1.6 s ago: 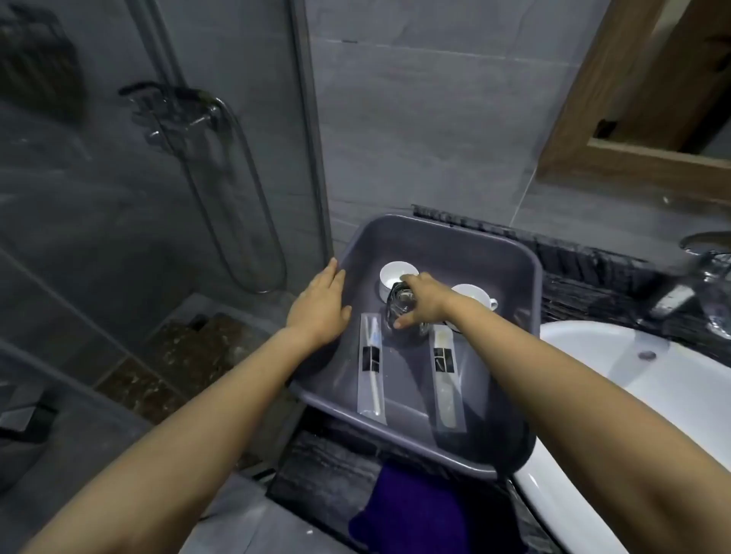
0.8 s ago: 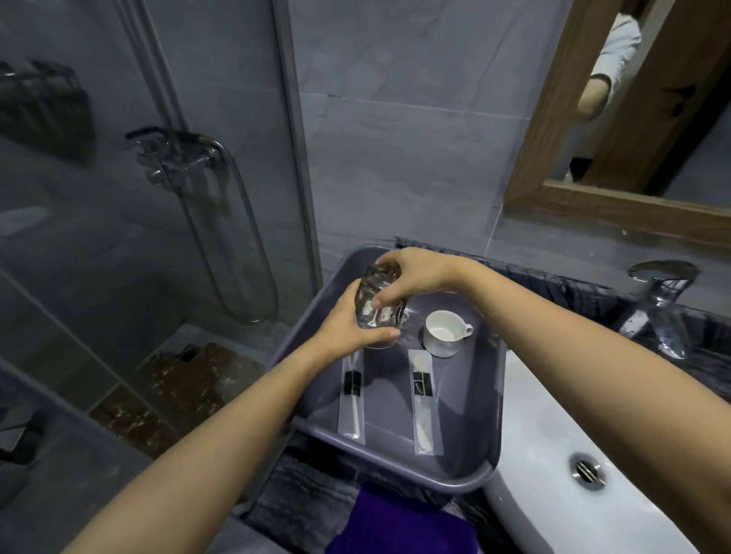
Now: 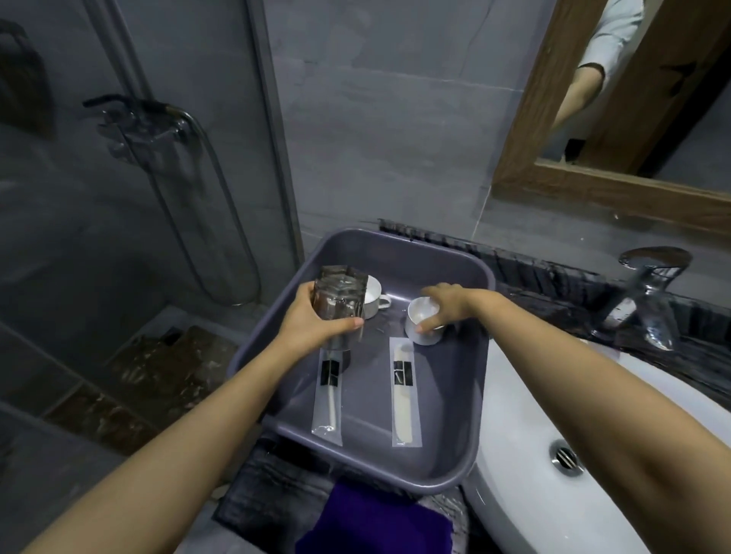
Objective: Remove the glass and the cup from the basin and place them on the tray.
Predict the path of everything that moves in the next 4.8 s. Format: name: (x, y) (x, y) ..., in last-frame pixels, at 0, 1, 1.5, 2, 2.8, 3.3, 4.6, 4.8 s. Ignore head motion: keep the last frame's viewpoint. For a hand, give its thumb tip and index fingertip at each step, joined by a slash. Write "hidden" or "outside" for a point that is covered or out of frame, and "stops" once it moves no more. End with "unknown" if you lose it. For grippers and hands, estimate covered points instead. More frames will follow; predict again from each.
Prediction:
faceted glass tumbler: (339, 303) (354, 288) (494, 269) outside outside outside outside outside
white cup with handle: (424, 321) (431, 284) (597, 262) outside outside outside outside outside
left hand: (362, 323)/(327, 286) (377, 306)/(344, 264) (508, 290)/(472, 232) outside outside outside outside outside
right hand: (414, 330)/(424, 290) (428, 297)/(426, 265) (578, 277)/(579, 230) outside outside outside outside outside

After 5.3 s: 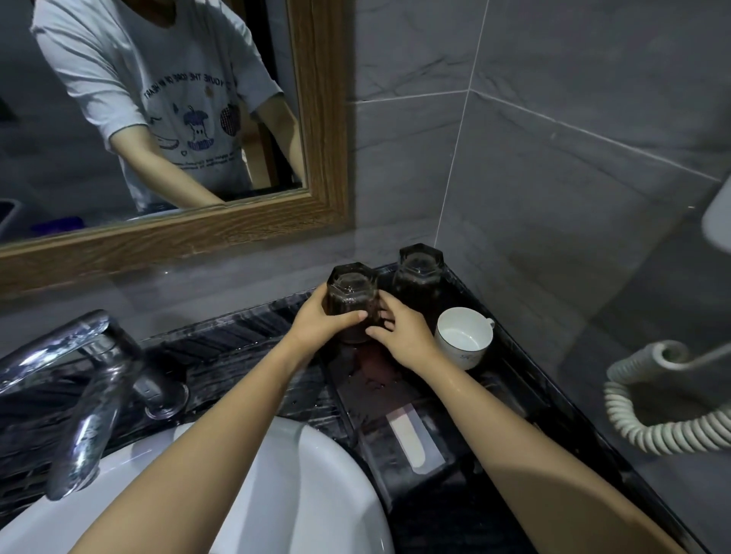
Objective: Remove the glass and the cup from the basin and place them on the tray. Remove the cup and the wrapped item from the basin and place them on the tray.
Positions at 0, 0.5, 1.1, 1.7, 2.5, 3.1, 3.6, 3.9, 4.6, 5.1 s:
left hand: (367, 313)/(352, 285) (362, 319)/(349, 281) (363, 320)/(349, 287) (341, 318)/(322, 294) outside unknown
right hand: (368, 332)/(375, 291) (360, 330)/(372, 291) (358, 329)/(372, 294) (362, 339)/(382, 310) outside/(232, 512) outside outside outside outside outside

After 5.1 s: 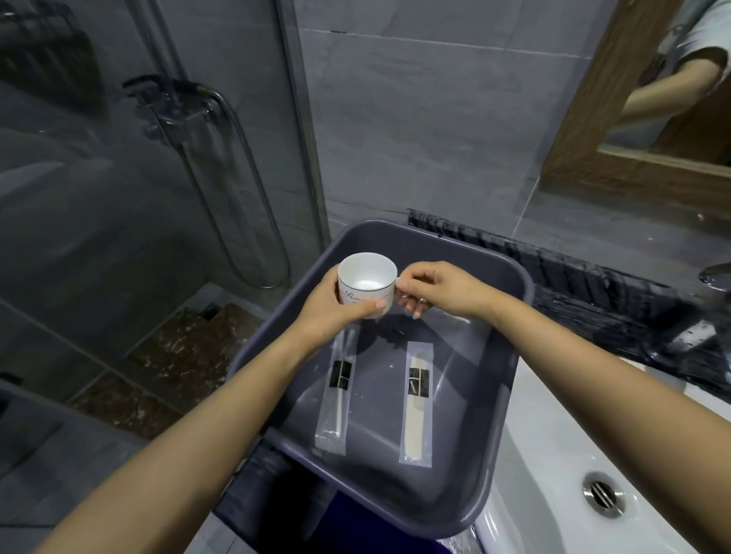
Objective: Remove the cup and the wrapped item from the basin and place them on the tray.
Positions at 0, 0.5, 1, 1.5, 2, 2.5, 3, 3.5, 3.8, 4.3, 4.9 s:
white cup with handle: (367, 283) (381, 279) (349, 268) (337, 261) (291, 258) (285, 268) (303, 258) (431, 229) (651, 292) outside outside
plastic-wrapped comb: (417, 402) (417, 402) (420, 401) (405, 393) (360, 382) (361, 388) (364, 323) (526, 297) outside hidden hidden
plastic-wrapped toothbrush: (338, 387) (338, 387) (338, 387) (338, 387) (338, 387) (340, 393) (332, 326) (478, 288) outside hidden hidden
left hand: (384, 308)/(365, 267) (396, 301)/(377, 260) (358, 292)/(349, 250) (344, 281)/(341, 244) (299, 280)/(294, 239) (291, 288)/(287, 250) (312, 280)/(304, 241) (441, 260)/(440, 208) (680, 342)/(668, 257) outside outside
right hand: (395, 284)/(395, 296) (433, 292)/(431, 310) (410, 358)/(420, 337) (400, 342)/(405, 337) (348, 331)/(349, 326) (346, 336)/(346, 330) (372, 273)/(370, 263) (610, 210)/(599, 193) outside unknown

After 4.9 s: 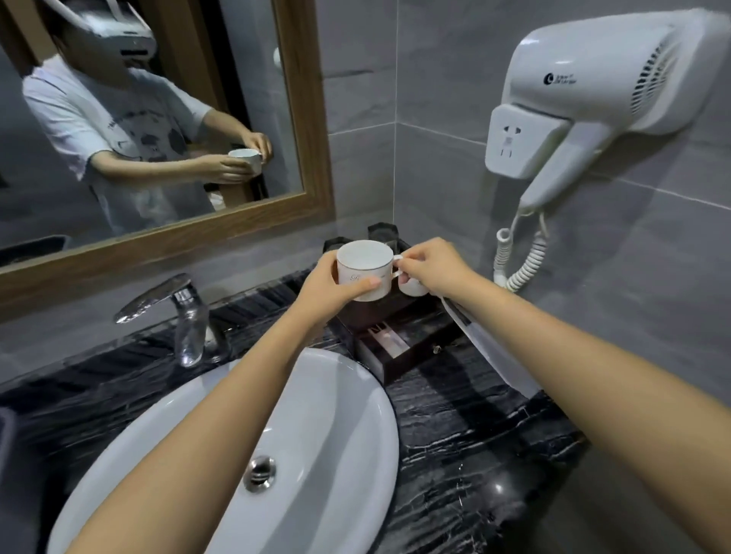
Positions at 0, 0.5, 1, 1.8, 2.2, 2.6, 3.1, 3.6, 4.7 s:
white cup with handle: (365, 270) (366, 282) (366, 293) stops
plastic-wrapped comb: (485, 340) (454, 342) (452, 350) (438, 331) (413, 285) (404, 288) (379, 319) (385, 335) (441, 333)
plastic-wrapped toothbrush: (489, 352) (451, 347) (448, 354) (431, 339) (400, 295) (392, 301) (360, 321) (368, 341) (415, 354)
left hand: (379, 278)/(355, 249) (381, 291)/(355, 271) (380, 303)/(355, 282) (362, 280)/(346, 278) (412, 289)/(417, 288) (408, 293)/(409, 288) (378, 327)/(378, 319) (384, 345)/(383, 338) (420, 347)/(422, 341)
right hand: (398, 257)/(398, 278) (390, 277)/(390, 288) (388, 287)/(390, 280) (400, 257)/(398, 270) (398, 209)/(398, 231) (404, 273)/(407, 274) (440, 337)/(427, 326) (442, 338)/(436, 334) (452, 344)/(444, 333)

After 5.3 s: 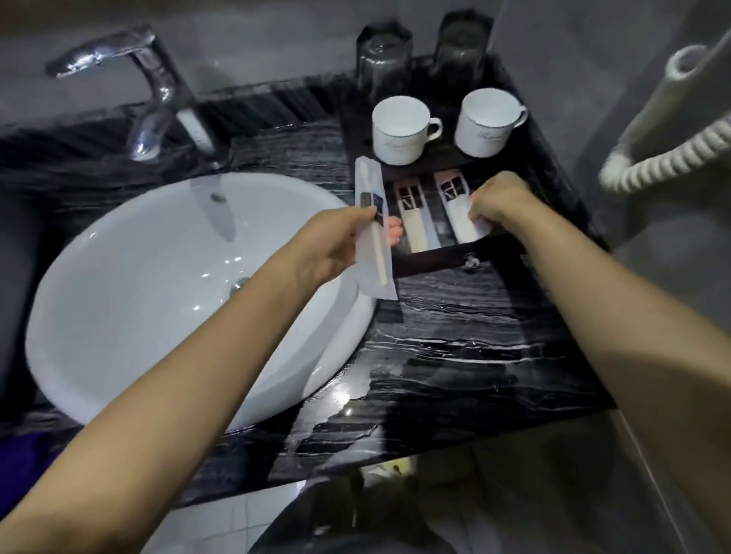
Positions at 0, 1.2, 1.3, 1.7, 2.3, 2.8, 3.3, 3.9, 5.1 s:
plastic-wrapped toothbrush: (373, 228) (494, 225) (504, 222) (497, 201) (487, 202) (489, 195) (496, 196) (496, 196) hidden
dark drawer with small knob: (455, 228) (455, 228) (455, 228) (455, 228) (455, 228) (455, 228) (455, 228) (462, 222) (443, 186)
left hand: (376, 213)/(393, 219) (469, 221)/(460, 221) (456, 236)/(452, 225) (447, 249)/(449, 248) (446, 248)/(447, 246) (446, 247)/(447, 246) (437, 232)/(438, 221) (403, 194)/(373, 156) (409, 205)/(373, 157)
right hand: (467, 216)/(474, 207) (504, 222)/(496, 224) (516, 221)/(514, 231) (507, 193)/(510, 194) (508, 204)/(511, 198) (512, 209)/(510, 193) (492, 222)/(494, 221) (471, 259)/(477, 259) (449, 209)/(456, 181)

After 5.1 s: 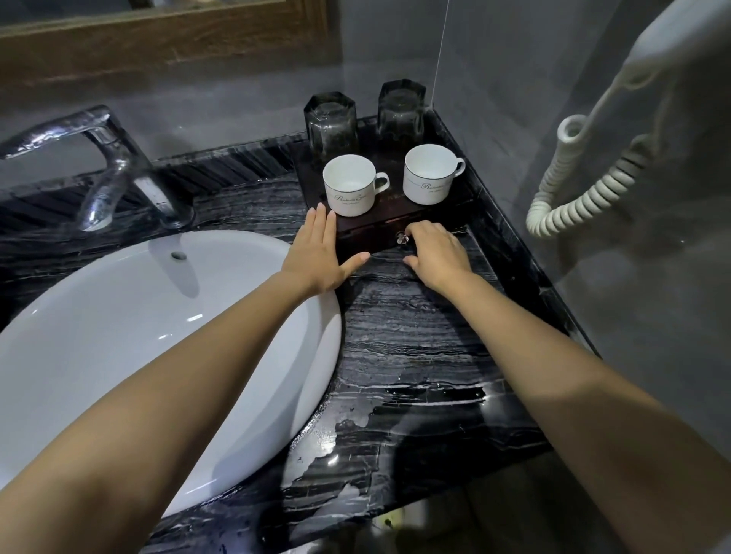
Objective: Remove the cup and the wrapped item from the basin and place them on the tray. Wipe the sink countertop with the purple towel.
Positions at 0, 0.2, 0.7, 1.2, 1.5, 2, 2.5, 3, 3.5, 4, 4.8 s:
purple towel: hidden hidden hidden (35, 498) (35, 498) (4, 516) (42, 507) (18, 519) (75, 470) (337, 447) (343, 447)
left hand: (364, 253)/(328, 211) (355, 255)/(327, 210) (278, 317)/(271, 287) outside/(4, 536) outside outside outside outside outside outside (248, 507)/(261, 489)
right hand: (405, 254)/(409, 227) (396, 266)/(409, 230) (347, 335)/(380, 308) outside/(125, 492) outside outside outside outside outside outside (370, 523)/(366, 513)

